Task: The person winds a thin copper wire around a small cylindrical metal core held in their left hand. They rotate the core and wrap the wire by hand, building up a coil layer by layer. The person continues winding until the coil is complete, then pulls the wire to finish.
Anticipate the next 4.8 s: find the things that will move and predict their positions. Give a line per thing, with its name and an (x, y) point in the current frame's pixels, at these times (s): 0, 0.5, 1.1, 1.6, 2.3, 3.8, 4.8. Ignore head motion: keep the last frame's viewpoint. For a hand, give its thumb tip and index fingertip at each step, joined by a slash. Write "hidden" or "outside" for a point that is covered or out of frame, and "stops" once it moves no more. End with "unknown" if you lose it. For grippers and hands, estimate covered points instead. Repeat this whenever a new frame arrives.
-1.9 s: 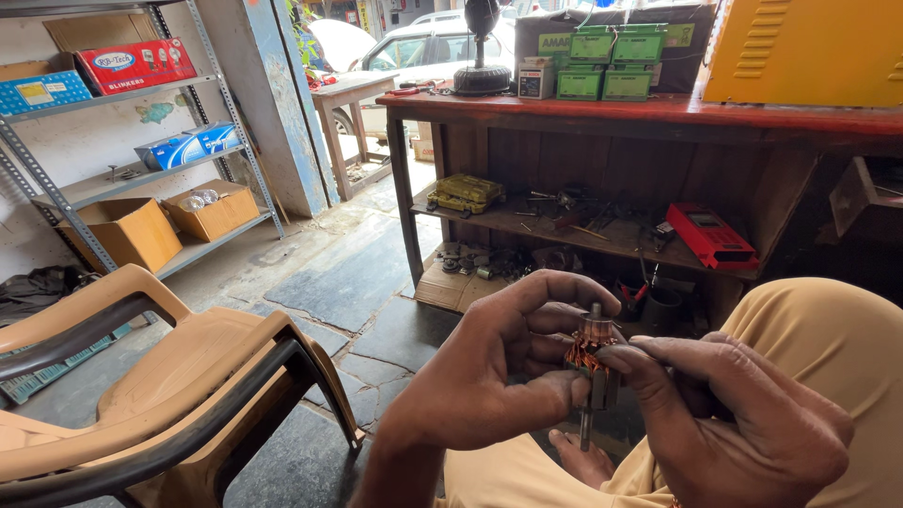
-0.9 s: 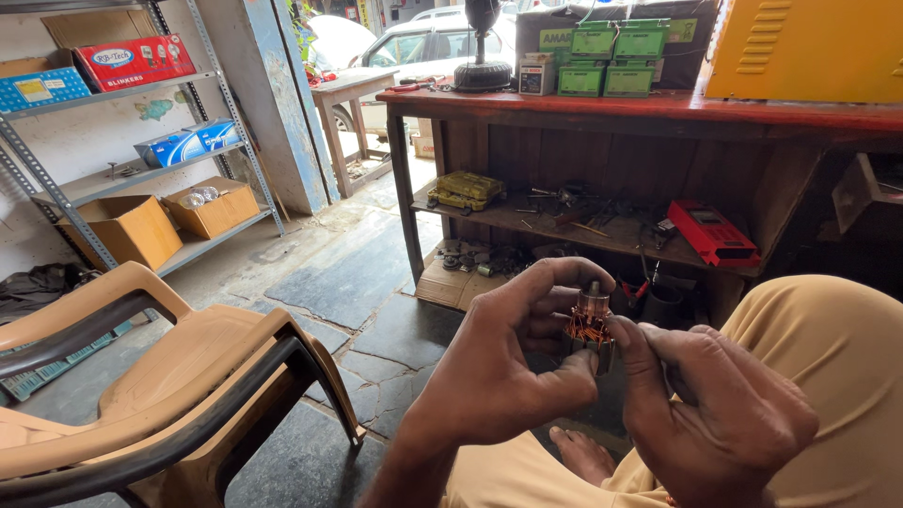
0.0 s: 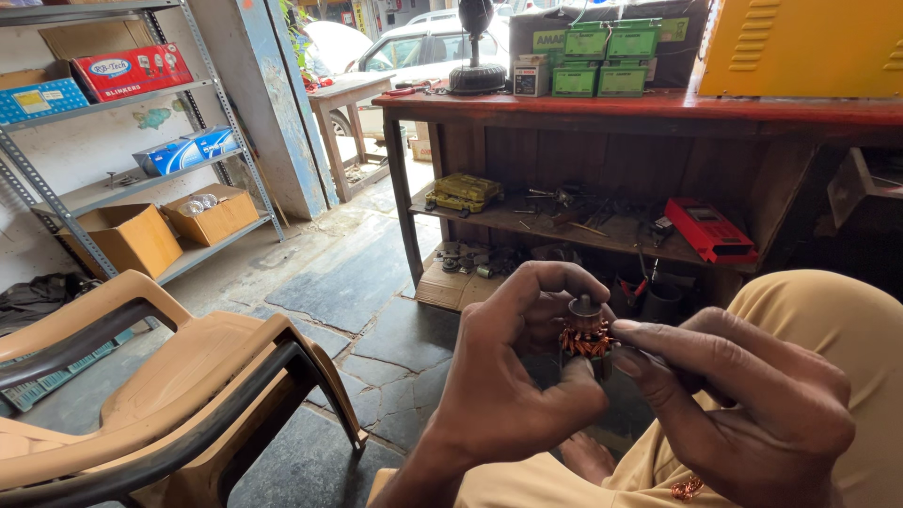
small motor armature with copper windings: (584, 343) (589, 360) (594, 351) (578, 330) (560, 315) (591, 276) (625, 312)
bundle of thin copper wire: (686, 488) (622, 495) (647, 502) (640, 500) (607, 507) hidden (577, 433)
left hand: (581, 369)/(597, 292) (565, 375)/(603, 298) (587, 354)/(612, 283) (558, 314)/(584, 264) (532, 294)/(562, 249) (581, 312)/(555, 199) (619, 365)/(623, 247)
right hand: (627, 353)/(633, 326) (651, 350)/(660, 321) (647, 344)/(650, 323) (625, 343)/(624, 322) (583, 374)/(600, 354) (582, 370)/(612, 341) (661, 340)/(675, 266)

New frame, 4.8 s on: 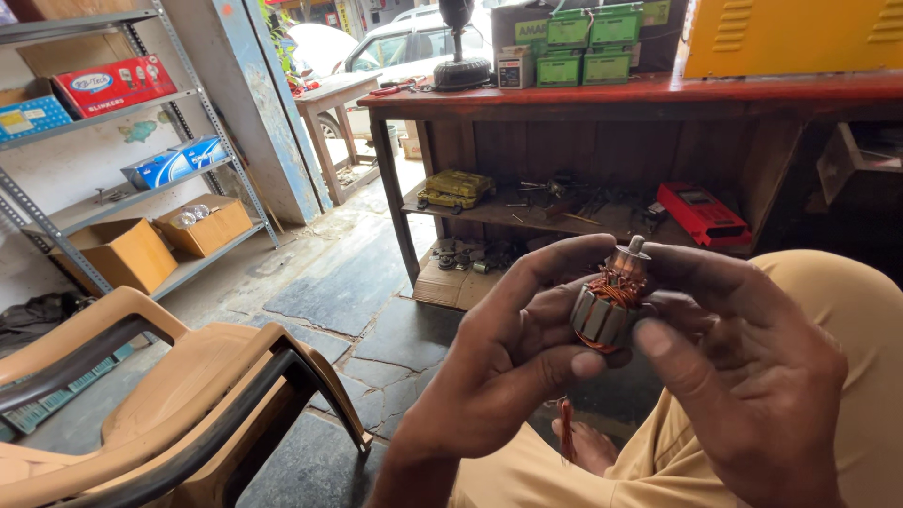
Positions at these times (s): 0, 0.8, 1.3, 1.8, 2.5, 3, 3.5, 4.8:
small motor armature with copper windings: (611, 302) (618, 314) (616, 313) (601, 305) (619, 321) (603, 307) (597, 277) (543, 301)
bundle of thin copper wire: (566, 428) (542, 465) (507, 456) (497, 465) (490, 476) (510, 462) (529, 452) (714, 466)
left hand: (604, 357)/(606, 236) (591, 369)/(613, 263) (598, 371)/(616, 265) (583, 359)/(596, 256) (596, 376)/(618, 268) (582, 360)/(599, 262) (596, 331)/(590, 227) (568, 317)/(573, 265)
right hand: (649, 329)/(661, 252) (645, 338)/(670, 268) (645, 335)/(662, 270) (631, 336)/(641, 264) (649, 340)/(657, 278) (632, 337)/(638, 269) (618, 311)/(635, 244) (554, 349)/(592, 293)

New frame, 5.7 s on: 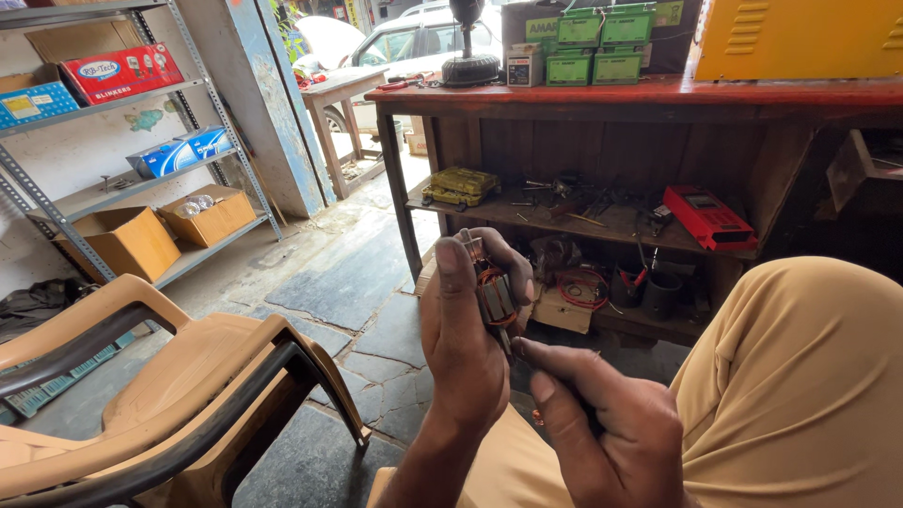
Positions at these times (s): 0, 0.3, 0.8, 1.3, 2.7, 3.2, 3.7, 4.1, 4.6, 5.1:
small motor armature with copper windings: (490, 289) (506, 299) (531, 294) (525, 312) (601, 338) (610, 330) (589, 316) (598, 325) (567, 324) (547, 328)
bundle of thin copper wire: (691, 427) (681, 416) (739, 425) hidden hidden hidden hidden hidden hidden hidden
left hand: (435, 250)/(505, 264) (459, 254)/(526, 272) (512, 259)/(566, 257) (560, 306)/(558, 292) (615, 340)/(653, 290) (629, 359)/(645, 275) (581, 346)/(635, 267) (586, 349)/(648, 281) (552, 346)/(606, 295) (550, 306)/(594, 308)
right hand: (546, 379)/(532, 347) (543, 396)/(532, 359) (552, 389)/(546, 354) (552, 387)/(562, 350) (651, 314)/(671, 307) (648, 321)/(689, 316) (638, 319)/(668, 314) (631, 334)/(657, 310) (604, 343)/(627, 320) (631, 337)/(636, 317)

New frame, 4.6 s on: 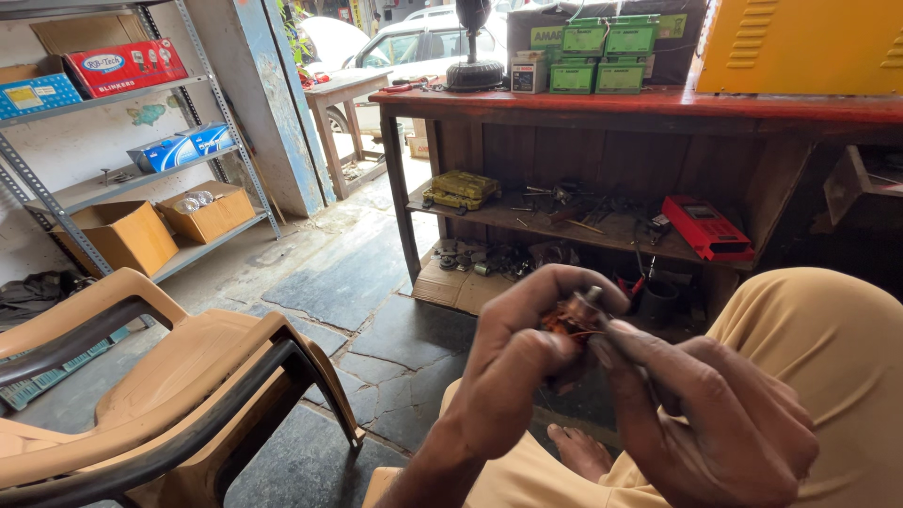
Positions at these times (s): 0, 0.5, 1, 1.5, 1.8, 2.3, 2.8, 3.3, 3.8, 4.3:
small motor armature with copper windings: (570, 327) (551, 331) (541, 324) (528, 328) (520, 326) (497, 309) (506, 289) (521, 283) (534, 295) (552, 310)
left hand: (555, 349)/(609, 300) (555, 309)/(598, 312) (528, 265)/(578, 282) (516, 268)/(559, 287) (498, 262)/(542, 279) (463, 249)/(505, 260) (488, 266)/(517, 220) (561, 276)/(551, 235) (560, 269)/(566, 249) (580, 286)/(596, 268)
right hand: (606, 348)/(630, 325) (633, 343)/(638, 323) (585, 360)/(590, 333) (563, 370)/(560, 357) (545, 369)/(544, 357) (519, 368)/(525, 359) (536, 359)/(533, 341) (527, 371)/(533, 341) (574, 345)/(580, 321) (601, 340)/(608, 318)

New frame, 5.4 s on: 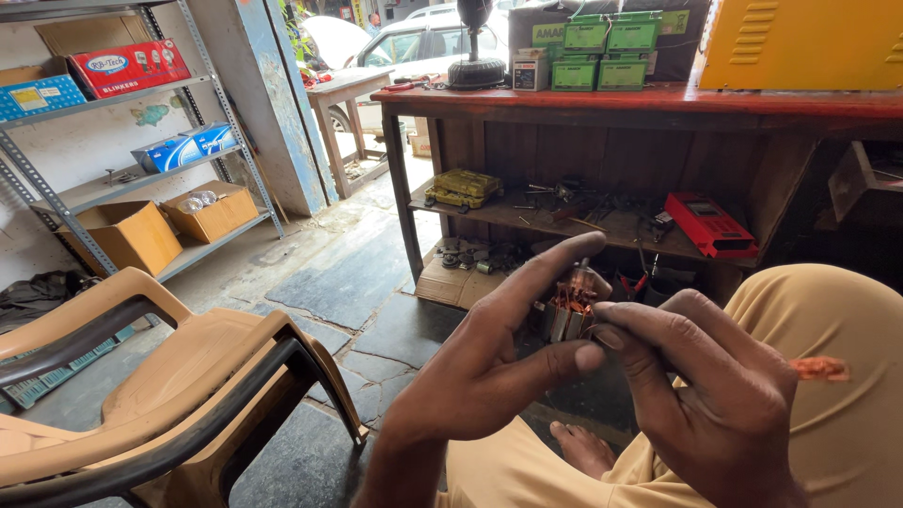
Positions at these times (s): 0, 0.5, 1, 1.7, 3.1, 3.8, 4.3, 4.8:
small motor armature with copper windings: (571, 309) (586, 306) (606, 305) (604, 310) (589, 337) (600, 334) (607, 342) (608, 347)
bundle of thin copper wire: (817, 370) (815, 368) (827, 371) (813, 379) (825, 363) (843, 358) (838, 333) (799, 319)
left hand: (599, 362)/(591, 241) (577, 347)/(610, 231) (601, 337)/(613, 252) (600, 339)/(616, 262) (573, 366)/(607, 280) (595, 362)/(621, 278) (597, 366)/(619, 287) (577, 373)/(615, 280)
right hand: (607, 330)/(609, 302) (603, 327)/(615, 300) (628, 311)/(650, 294) (626, 313)/(658, 315) (625, 333)/(652, 319) (630, 336)/(653, 319) (635, 342)/(655, 322) (642, 339)/(663, 317)

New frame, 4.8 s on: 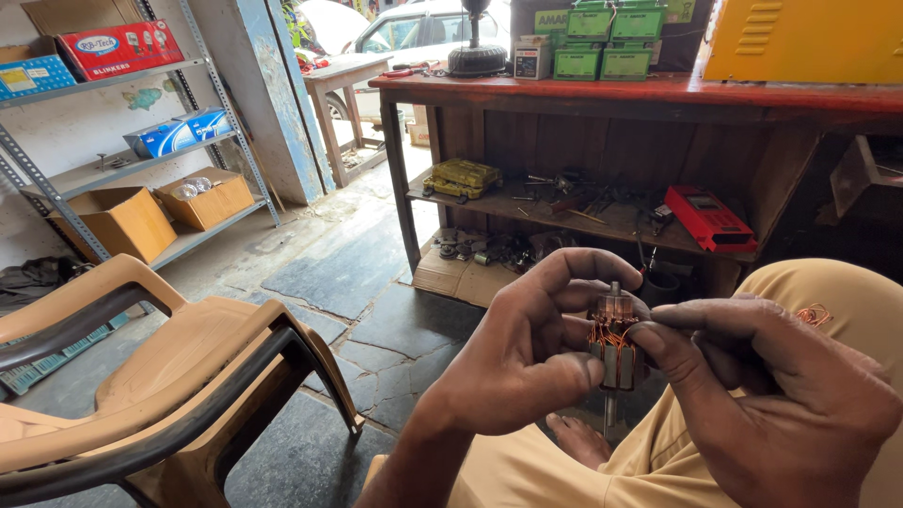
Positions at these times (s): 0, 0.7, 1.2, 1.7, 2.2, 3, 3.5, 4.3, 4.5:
bundle of thin copper wire: (811, 316) (822, 321) (821, 323) (823, 324) (832, 323) (848, 318) (863, 336) (871, 348) (871, 352)
left hand: (582, 367)/(623, 274) (600, 363)/(622, 271) (592, 363)/(621, 272) (585, 365)/(624, 275) (601, 362)/(625, 282) (612, 371)/(634, 285) (606, 377)/(635, 285) (602, 378)/(633, 282) (601, 381)/(632, 283)
right hand: (648, 334)/(671, 312) (645, 323)/(666, 305) (639, 325)/(656, 308) (636, 327)/(652, 312) (639, 333)/(652, 313) (658, 341)/(677, 319) (644, 346)/(658, 324) (651, 341)/(668, 319) (649, 341)/(667, 320)

